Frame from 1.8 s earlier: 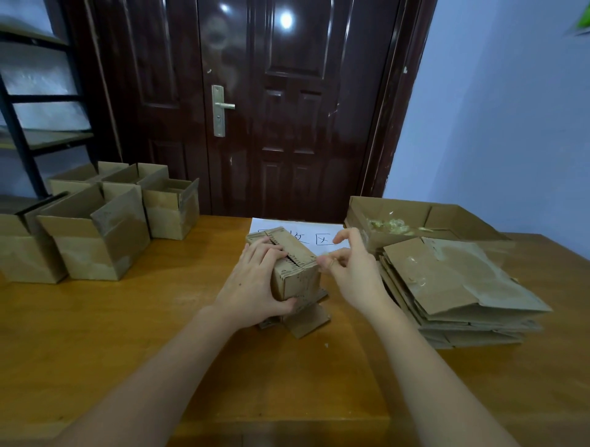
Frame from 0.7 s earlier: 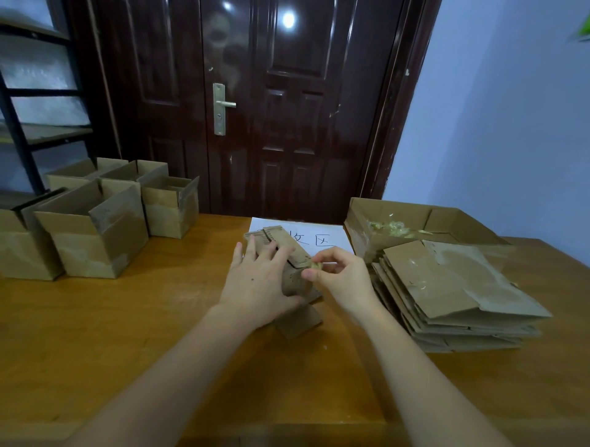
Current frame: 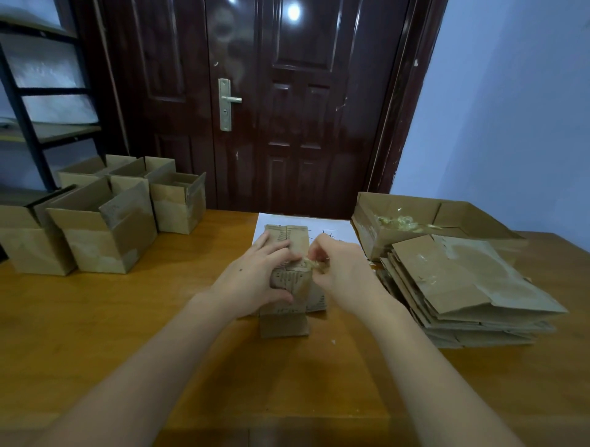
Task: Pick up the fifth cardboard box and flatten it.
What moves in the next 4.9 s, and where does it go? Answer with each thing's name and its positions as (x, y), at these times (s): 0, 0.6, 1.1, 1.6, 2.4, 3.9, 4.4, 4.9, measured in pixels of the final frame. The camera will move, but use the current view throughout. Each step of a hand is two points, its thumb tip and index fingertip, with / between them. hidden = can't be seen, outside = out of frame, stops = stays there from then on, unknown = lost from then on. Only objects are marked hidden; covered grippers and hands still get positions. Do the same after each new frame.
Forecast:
crumpled piece of tape: (311, 265) (310, 268) (314, 264) (309, 266) (305, 266) (335, 255) (408, 198) (392, 212)
left hand: (296, 296)/(303, 252) (295, 296)/(302, 252) (291, 296)/(300, 253) (291, 296)/(300, 254) (309, 289)/(293, 253) (309, 294)/(294, 259) stops
right hand: (315, 268)/(310, 260) (305, 277)/(312, 267) (313, 269)/(315, 266) (311, 264)/(310, 261) (308, 270)/(304, 266) (331, 254)/(337, 251) (411, 202)/(403, 200) (394, 214)/(388, 213)

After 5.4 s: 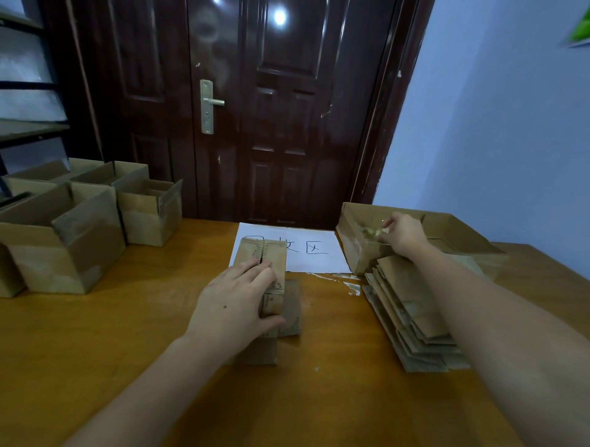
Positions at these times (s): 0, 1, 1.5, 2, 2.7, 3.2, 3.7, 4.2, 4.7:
small cardboard box: (271, 294) (271, 295) (270, 294) (267, 297) (253, 303) (262, 304) (266, 326) (252, 300) (264, 297)
left hand: (291, 326)/(276, 282) (293, 316)/(281, 273) (293, 316)/(280, 274) (278, 312)/(276, 265) (247, 302)/(243, 255) (253, 311)/(243, 259) (265, 317)/(270, 289) (261, 309)/(239, 273) (260, 314)/(239, 270)
right hand: (378, 236)/(384, 231) (387, 236)/(382, 236) (389, 248)/(372, 230) (299, 303)/(283, 250) (265, 312)/(243, 273) (272, 292)/(284, 281) (285, 325)/(278, 276) (264, 330)/(238, 291) (263, 325)/(302, 260)

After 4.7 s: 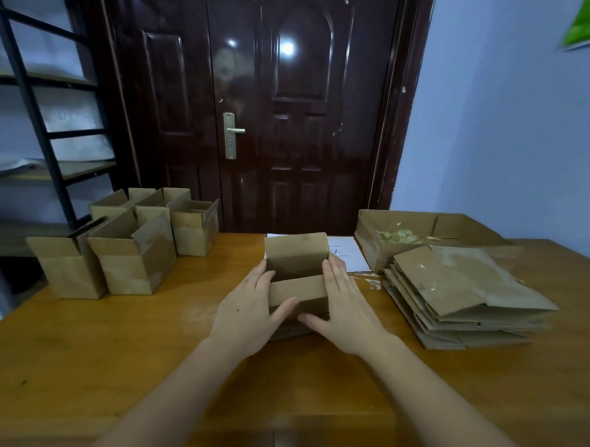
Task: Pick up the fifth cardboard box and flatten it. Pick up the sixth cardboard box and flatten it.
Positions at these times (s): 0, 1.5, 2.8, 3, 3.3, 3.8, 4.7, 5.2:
small cardboard box: (298, 286) (290, 290) (290, 314) (293, 310) (316, 290) (464, 251) (449, 296) (447, 286)
left hand: (297, 295)/(275, 266) (256, 276)/(245, 255) (278, 324)/(265, 288) (280, 323)/(267, 280) (306, 303)/(288, 260) (453, 276)/(421, 235) (440, 301)/(431, 289) (432, 301)/(415, 293)
right hand: (299, 309)/(327, 255) (319, 298)/(334, 254) (311, 306)/(315, 285) (315, 301)/(331, 271) (337, 279)/(353, 248) (487, 242)/(493, 220) (464, 295)/(471, 281) (466, 288)/(479, 290)

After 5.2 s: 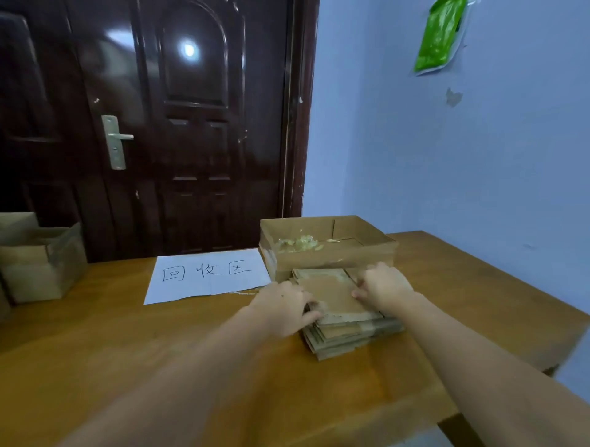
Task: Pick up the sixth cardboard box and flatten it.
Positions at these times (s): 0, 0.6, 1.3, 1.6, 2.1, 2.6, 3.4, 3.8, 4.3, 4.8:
small taped cardboard box: outside outside outside (60, 324) (133, 311) (114, 324) (121, 323) (128, 317) (130, 282) (158, 322)
left hand: (321, 310)/(309, 303) (36, 307)/(25, 272) outside (65, 308)/(60, 279) (151, 347)/(137, 294) (100, 360)/(122, 307) (98, 344)/(62, 290) (95, 378)/(63, 329) (55, 310)/(62, 282) (82, 301)/(86, 277)
right hand: (352, 290)/(365, 289) (33, 313)/(39, 267) outside (80, 306)/(78, 312) (109, 332)/(148, 283) (110, 348)/(133, 311) (114, 343)/(147, 276) (125, 360)/(156, 304) (144, 311)/(167, 266) (173, 297)/(194, 266)

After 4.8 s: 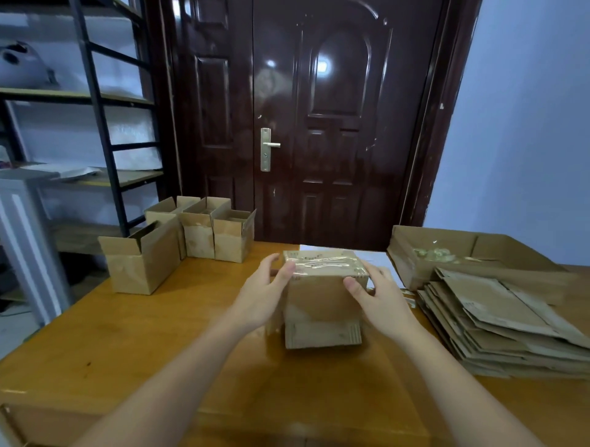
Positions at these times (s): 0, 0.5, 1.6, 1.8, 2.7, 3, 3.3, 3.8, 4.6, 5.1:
small taped cardboard box: (321, 295) (316, 314) (319, 314) (317, 313) (315, 309) (315, 309) (315, 309) (317, 306) (311, 302) (311, 307)
clear tape strip: (321, 265) (321, 265) (321, 265) (321, 265) (321, 265) (321, 265) (321, 265) (321, 265) (321, 265) (310, 286)
left hand: (295, 263)/(283, 248) (296, 321)/(293, 297) (340, 327)/(331, 296) (339, 339)/(327, 295) (346, 338)/(318, 295) (343, 333)/(319, 293) (340, 332)/(320, 293) (342, 330)/(320, 292) (328, 332)/(310, 285) (330, 325)/(309, 286)
right hand: (345, 276)/(354, 255) (329, 309)/(329, 277) (342, 326)/(339, 307) (338, 325)/(336, 323) (330, 310)/(328, 291) (331, 320)/(328, 314) (329, 314)/(329, 313) (335, 314)/(333, 307) (323, 316)/(329, 303) (326, 307)/(339, 317)

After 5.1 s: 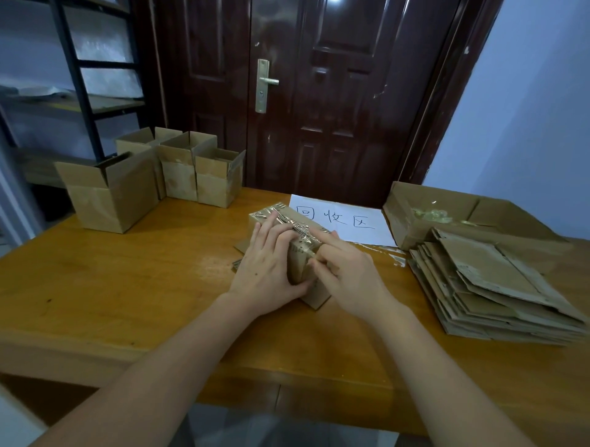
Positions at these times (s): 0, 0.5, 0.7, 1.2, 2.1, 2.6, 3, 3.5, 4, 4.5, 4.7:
small taped cardboard box: (297, 258) (291, 257) (290, 254) (292, 252) (292, 250) (295, 248) (297, 243) (298, 245) (309, 246) stops
clear tape strip: (295, 230) (295, 229) (293, 227) (300, 223) (287, 228) (290, 230) (317, 219) (320, 213) (317, 212) (327, 208) (322, 212)
left hand: (315, 277)/(296, 236) (304, 279)/(289, 230) (308, 267)/(288, 230) (283, 262)/(285, 221) (295, 261)/(277, 215) (282, 258)/(278, 214) (276, 257)/(276, 209) (278, 258)/(279, 211) (304, 241)/(284, 208) stops
right hand: (313, 259)/(326, 271) (310, 258)/(307, 240) (298, 251)/(294, 243) (310, 237)/(305, 232) (286, 235)/(291, 230) (296, 227)/(290, 232) (318, 199)/(313, 206) (317, 213)/(318, 214) (319, 212)/(318, 215) (336, 206)/(332, 204) (326, 213)/(325, 213)

